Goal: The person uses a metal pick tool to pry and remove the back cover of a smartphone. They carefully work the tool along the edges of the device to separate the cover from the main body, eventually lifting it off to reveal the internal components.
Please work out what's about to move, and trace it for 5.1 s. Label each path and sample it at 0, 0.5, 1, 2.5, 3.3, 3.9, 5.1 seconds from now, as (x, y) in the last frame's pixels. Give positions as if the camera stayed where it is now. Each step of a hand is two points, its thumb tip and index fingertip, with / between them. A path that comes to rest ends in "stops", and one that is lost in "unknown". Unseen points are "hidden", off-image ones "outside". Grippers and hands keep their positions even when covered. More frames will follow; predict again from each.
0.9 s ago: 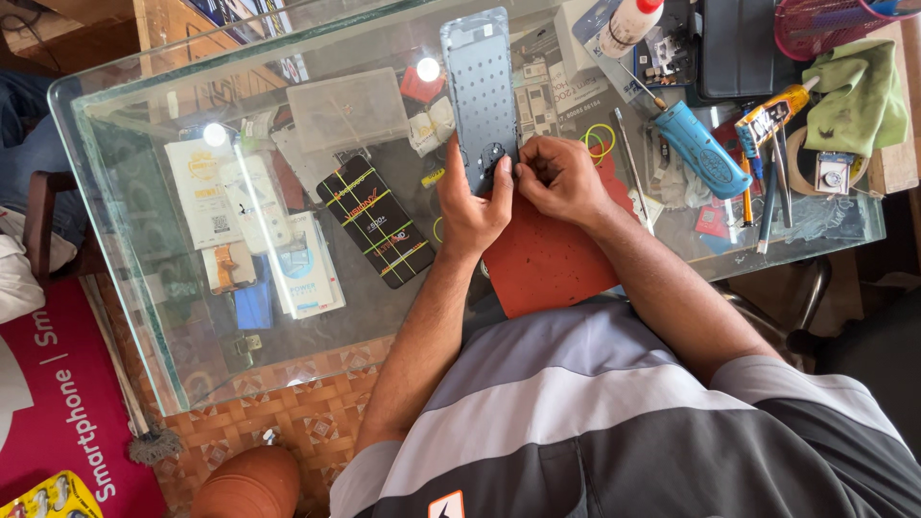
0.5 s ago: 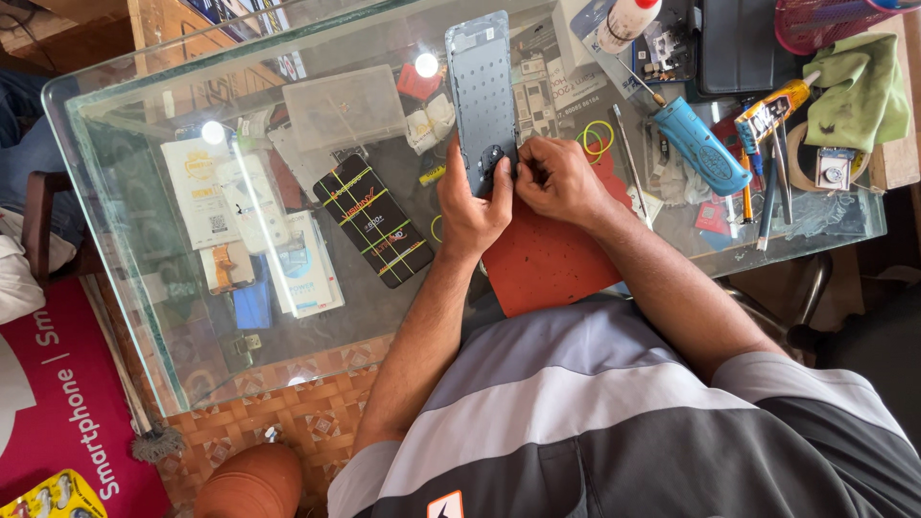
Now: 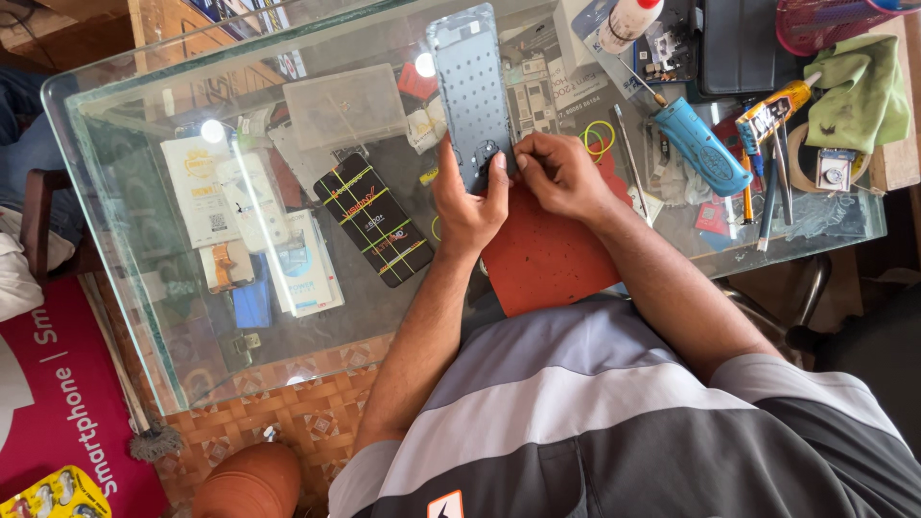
dark phone back cover: (472, 98) (483, 104) (472, 101) (479, 106) (502, 126) (525, 154) (502, 137)
left hand: (499, 158)/(466, 121) (502, 160)/(470, 121) (498, 157)/(468, 125) (500, 161)/(467, 117) (444, 161)/(473, 139) (474, 151)/(469, 148) (452, 148)/(449, 149)
right hand: (521, 163)/(516, 164) (519, 166)/(529, 165) (526, 160)/(518, 164) (515, 166)/(530, 162) (559, 120)/(559, 135) (569, 116)/(565, 121) (563, 136)/(571, 123)

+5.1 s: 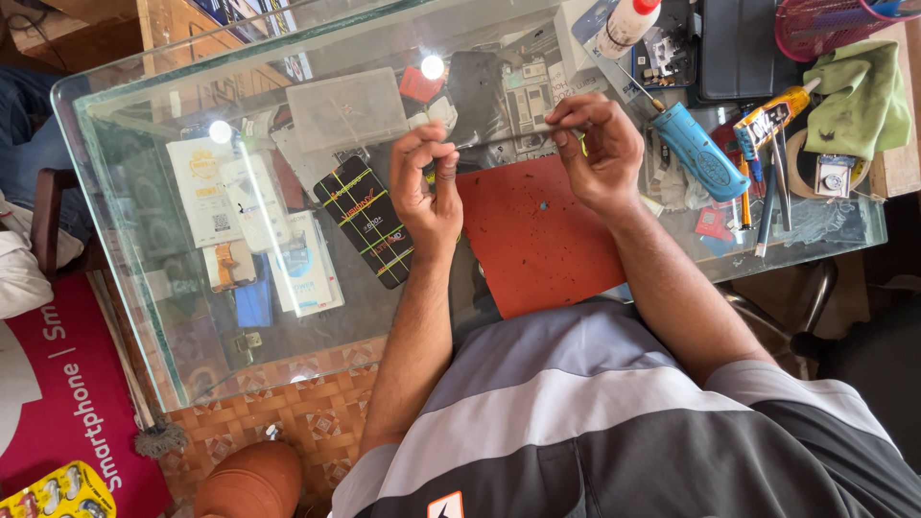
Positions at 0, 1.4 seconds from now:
dark phone back cover: (504, 138) (483, 133)
left hand: (454, 148)/(451, 149) (447, 155)/(384, 118)
right hand: (564, 137)/(573, 125) (532, 151)/(546, 139)

